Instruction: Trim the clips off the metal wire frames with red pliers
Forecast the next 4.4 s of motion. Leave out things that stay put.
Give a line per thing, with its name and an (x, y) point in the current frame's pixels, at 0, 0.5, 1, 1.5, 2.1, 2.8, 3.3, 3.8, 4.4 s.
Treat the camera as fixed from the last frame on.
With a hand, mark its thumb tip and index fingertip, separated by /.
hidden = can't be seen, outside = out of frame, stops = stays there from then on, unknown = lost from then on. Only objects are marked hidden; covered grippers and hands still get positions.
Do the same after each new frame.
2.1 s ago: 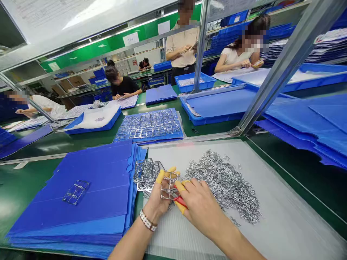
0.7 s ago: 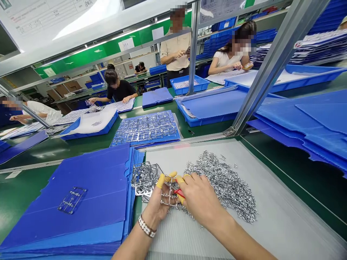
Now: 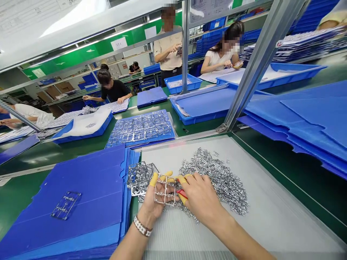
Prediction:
red-handled pliers: (182, 193) (181, 192) (179, 202) (183, 197) (178, 183) (165, 207) (168, 191) (166, 190) (171, 189)
metal wire frame: (165, 191) (165, 191) (163, 189) (163, 186) (161, 171) (159, 180) (156, 182) (158, 184) (159, 185)
left hand: (158, 173)/(171, 172) (158, 173)/(172, 173) (157, 172)/(170, 171) (153, 172)/(167, 169) (164, 188)/(148, 165) (145, 172)/(157, 164) (150, 173)/(154, 164) (155, 176)/(159, 169) (154, 175)/(157, 166)
right hand: (184, 191)/(181, 182) (188, 187)/(183, 185) (181, 200)/(179, 191) (184, 196)/(179, 188) (179, 183)/(173, 174) (168, 204)/(157, 193) (167, 192)/(164, 184) (168, 191)/(165, 181) (174, 189)/(169, 180)

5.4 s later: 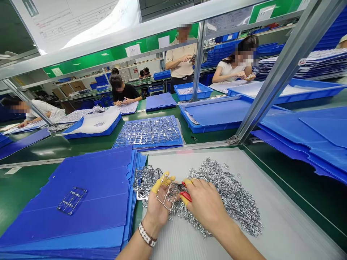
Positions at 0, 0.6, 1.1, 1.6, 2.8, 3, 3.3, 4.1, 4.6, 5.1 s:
red-handled pliers: (185, 192) (183, 196) (181, 205) (179, 205) (199, 209) (197, 209) (193, 210) (184, 213) (178, 205) (178, 207)
metal wire frame: (168, 194) (167, 193) (166, 192) (166, 191) (158, 189) hidden hidden hidden hidden hidden
metal wire frame: (73, 200) (73, 200) (73, 200) (73, 200) (73, 200) (73, 200) (95, 198) (163, 191) (169, 192) (170, 193)
left hand: (163, 181)/(167, 173) (162, 180)/(167, 175) (159, 179)/(165, 173) (160, 180)/(165, 173) (162, 186)/(158, 170) (147, 189)/(144, 172) (95, 191)/(88, 178) (153, 175)/(167, 171) (160, 177)/(174, 175) (161, 178)/(173, 176)
right hand: (186, 193)/(185, 186) (186, 197)/(186, 192) (183, 205)/(182, 200) (182, 206)/(180, 198) (197, 210)/(191, 196) unknown

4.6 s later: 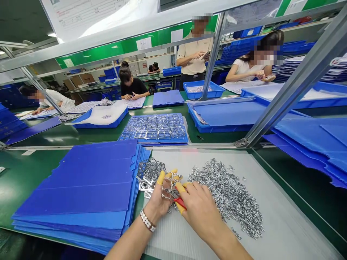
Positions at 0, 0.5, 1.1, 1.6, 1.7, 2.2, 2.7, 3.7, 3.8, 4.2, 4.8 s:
red-handled pliers: (179, 199) (179, 201) (182, 192) (182, 192) (181, 191) (189, 195) (187, 194) (184, 203) (185, 204) (190, 184) (178, 198)
metal wire frame: (171, 186) (172, 187) (172, 190) (173, 191) (173, 191) (173, 190) (173, 190) (172, 190) (172, 189) (180, 191) (171, 182)
left hand: (164, 171)/(178, 171) (165, 172)/(176, 172) (165, 173)/(177, 174) (167, 175)/(176, 176) (167, 175)/(176, 176) (166, 174)/(179, 175) (166, 174)/(179, 175) (165, 172)/(178, 174) (164, 172)/(178, 173) (186, 202)/(178, 174) (164, 181)/(165, 167)
right hand: (183, 199)/(177, 185) (184, 200)/(180, 192) (185, 191)/(181, 181) (187, 191)/(183, 184) (188, 191)/(183, 185) (193, 195)/(190, 187) (195, 191)/(190, 190) (193, 202)/(187, 199) (194, 202)/(188, 198) (183, 185)/(183, 181) (182, 200)/(174, 189)

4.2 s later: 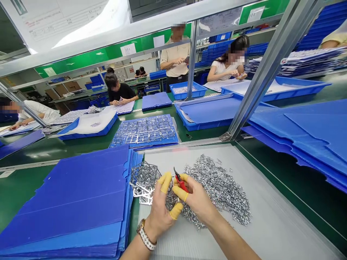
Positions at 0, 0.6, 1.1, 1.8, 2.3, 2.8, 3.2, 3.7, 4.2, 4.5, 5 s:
red-handled pliers: (181, 183) (171, 198) (171, 196) (170, 195) (177, 188) (180, 192) (180, 195) (178, 195) (174, 201) stops
metal wire frame: (171, 191) (163, 184) (161, 189) (162, 189) (164, 192) (162, 191) (162, 191) (160, 189) stops
left hand: (179, 202)/(169, 175) (156, 184)/(157, 169) (148, 176)/(160, 169) (151, 178)/(162, 171) (153, 178)/(166, 172) (151, 176)/(165, 172) (150, 177)/(164, 172) (149, 176)/(161, 172) stops
right hand: (174, 185)/(174, 181) (176, 201)/(167, 191) (172, 198)/(171, 189) (175, 196)/(170, 185) (177, 189)/(178, 185) (181, 193)/(181, 188) (180, 195)/(181, 190) (183, 197)/(181, 193) (176, 202)/(174, 194) (175, 202)/(173, 195) (179, 201)/(176, 197)

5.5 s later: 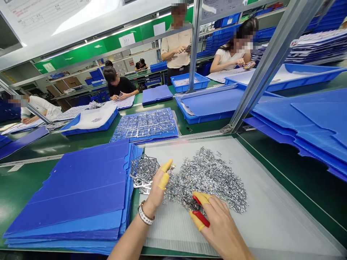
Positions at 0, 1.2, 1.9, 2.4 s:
red-handled pliers: (199, 212) (258, 206) hidden hidden
bunch of empty wire frames: (144, 173) (147, 175) (152, 179) (154, 179)
left hand: (168, 173)/(170, 162) (146, 165)/(143, 154) (151, 168)/(150, 159) (152, 175)/(152, 169)
right hand: (197, 209)/(193, 194) (189, 207)/(184, 191) (159, 199)/(156, 193) (158, 197)/(156, 196)

